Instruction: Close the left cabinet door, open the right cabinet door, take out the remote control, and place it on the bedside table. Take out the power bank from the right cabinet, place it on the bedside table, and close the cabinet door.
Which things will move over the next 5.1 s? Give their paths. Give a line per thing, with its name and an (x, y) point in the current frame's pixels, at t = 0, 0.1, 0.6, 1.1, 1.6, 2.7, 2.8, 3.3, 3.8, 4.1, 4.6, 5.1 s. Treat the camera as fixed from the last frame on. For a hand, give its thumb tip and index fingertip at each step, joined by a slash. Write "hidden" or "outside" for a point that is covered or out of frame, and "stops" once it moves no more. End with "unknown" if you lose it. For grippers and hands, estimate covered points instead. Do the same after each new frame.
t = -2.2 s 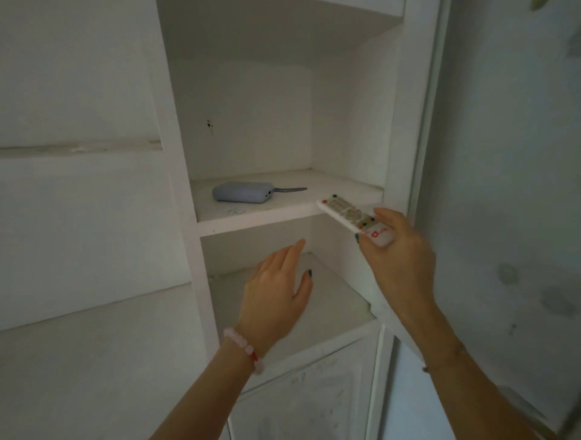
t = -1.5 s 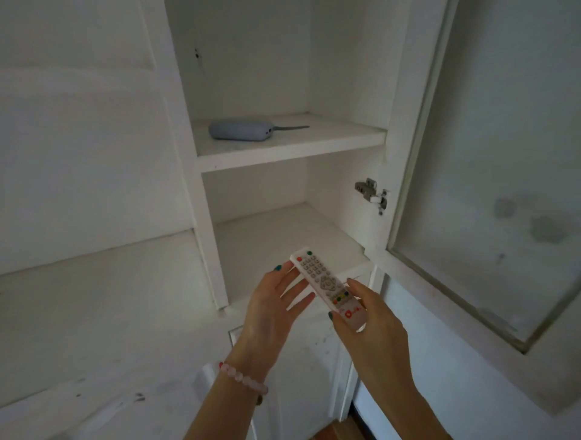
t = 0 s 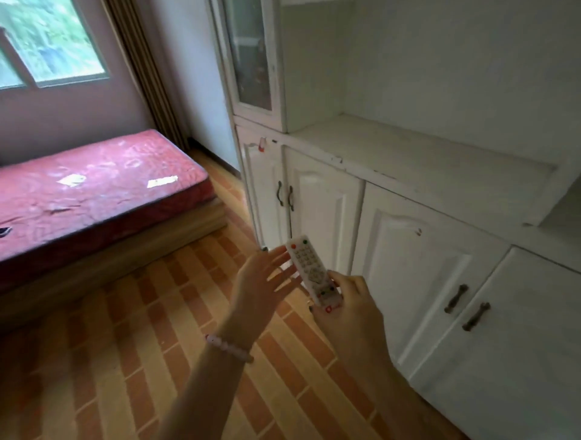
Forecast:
white remote control: (313, 272) (272, 275) (7, 329) outside outside outside outside outside outside outside outside outside
left hand: (276, 252)/(291, 252) (230, 258)/(250, 255) outside/(2, 308) outside outside outside outside outside outside outside outside outside
right hand: (306, 303)/(324, 269) (267, 305)/(286, 268) (24, 359)/(45, 310) outside outside outside outside outside outside outside outside outside

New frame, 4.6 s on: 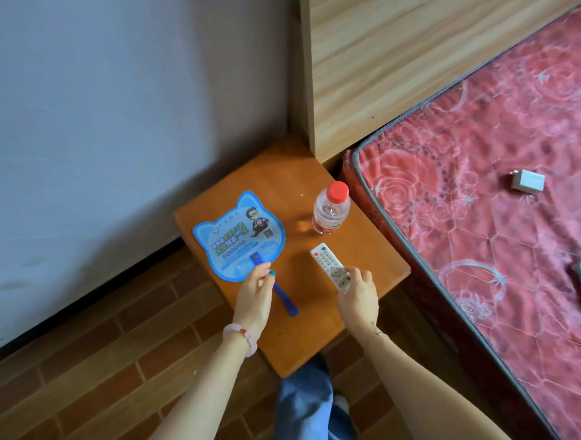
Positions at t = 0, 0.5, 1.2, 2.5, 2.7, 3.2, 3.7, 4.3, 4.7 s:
white remote control: (333, 269) (330, 264) (336, 282) (336, 282) (336, 282) (336, 282) hidden hidden hidden
left hand: (270, 271)/(273, 261) (275, 287)/(268, 268) (325, 352)/(312, 295) unknown
right hand: (343, 288)/(346, 267) (336, 287)/(345, 265) (521, 324)/(543, 292) unknown

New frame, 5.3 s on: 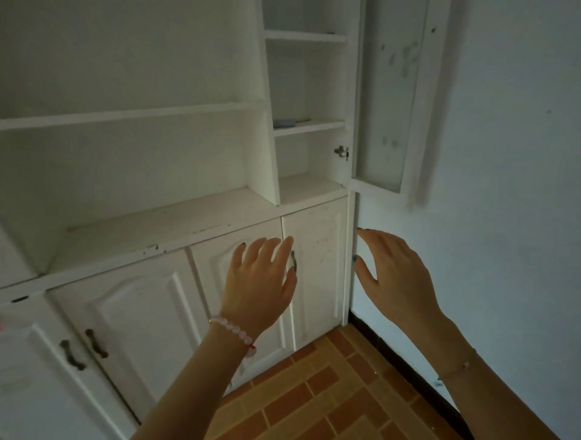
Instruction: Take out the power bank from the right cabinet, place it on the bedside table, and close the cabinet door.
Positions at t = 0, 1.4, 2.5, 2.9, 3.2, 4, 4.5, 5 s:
gray-blue power bank: (284, 123) (284, 123) (285, 122) (302, 119) (311, 132) (303, 189) (258, 221) (202, 331)
left hand: (292, 267)/(286, 245) (293, 138)/(289, 133) (283, 144)/(277, 139) (293, 146)/(288, 140) (299, 147)/(294, 141) (291, 186)/(292, 186) (245, 223)/(248, 222) (178, 367)/(190, 345)
right hand: (356, 259)/(362, 234) (316, 137)/(316, 127) (287, 125)/(291, 124) (302, 126)/(306, 113) (313, 141)/(317, 125) (308, 198)/(307, 181) (269, 226)/(260, 204) (229, 332)/(202, 304)

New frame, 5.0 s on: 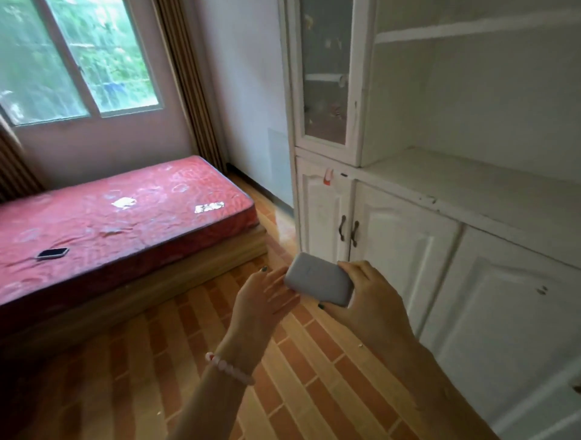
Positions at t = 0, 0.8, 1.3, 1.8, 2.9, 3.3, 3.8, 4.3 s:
gray-blue power bank: (320, 279) (93, 308) (15, 320) outside outside outside outside outside
left hand: (267, 272)/(289, 272) (30, 331)/(61, 321) outside outside outside outside outside outside
right hand: (314, 301)/(334, 261) (92, 331)/(101, 291) (21, 332)/(22, 305) outside outside outside outside outside

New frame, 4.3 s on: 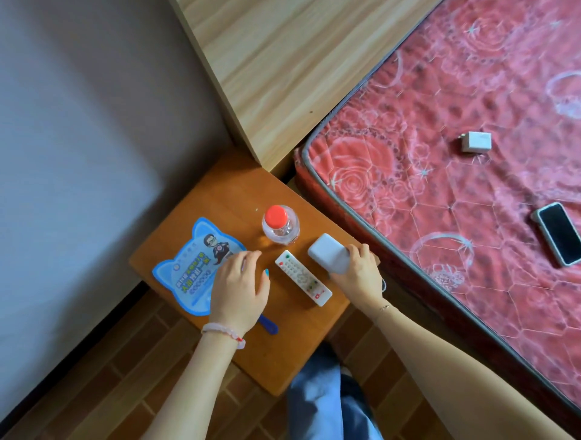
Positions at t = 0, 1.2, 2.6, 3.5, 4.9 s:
left hand: (263, 272)/(258, 258) (304, 344)/(288, 289) unknown
right hand: (333, 269)/(347, 248) (393, 290)/(431, 238) unknown

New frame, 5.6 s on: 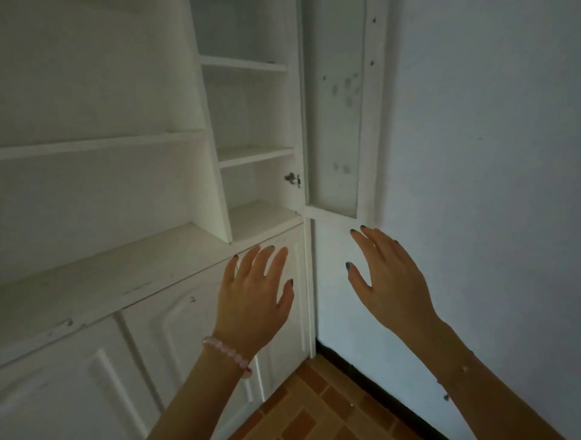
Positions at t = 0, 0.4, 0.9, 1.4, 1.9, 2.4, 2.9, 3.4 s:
white glass-paned cabinet door with stickers: (338, 91) (338, 91) (338, 91) (340, 87) (311, 94) (272, 95) (260, 94) (257, 94)
left hand: (288, 280)/(279, 255) (323, 205)/(316, 195) (332, 159)/(325, 154) (311, 171)/(304, 167) (270, 182)/(264, 175) (205, 194)/(196, 188) (207, 191)/(197, 185) (218, 188)/(206, 184)
right hand: (350, 263)/(356, 236) (363, 197)/(368, 182) (372, 142)/(386, 121) (370, 146)/(372, 141) (322, 153)/(325, 148) (250, 165)/(257, 151) (228, 167)/(233, 148) (228, 167)/(228, 147)

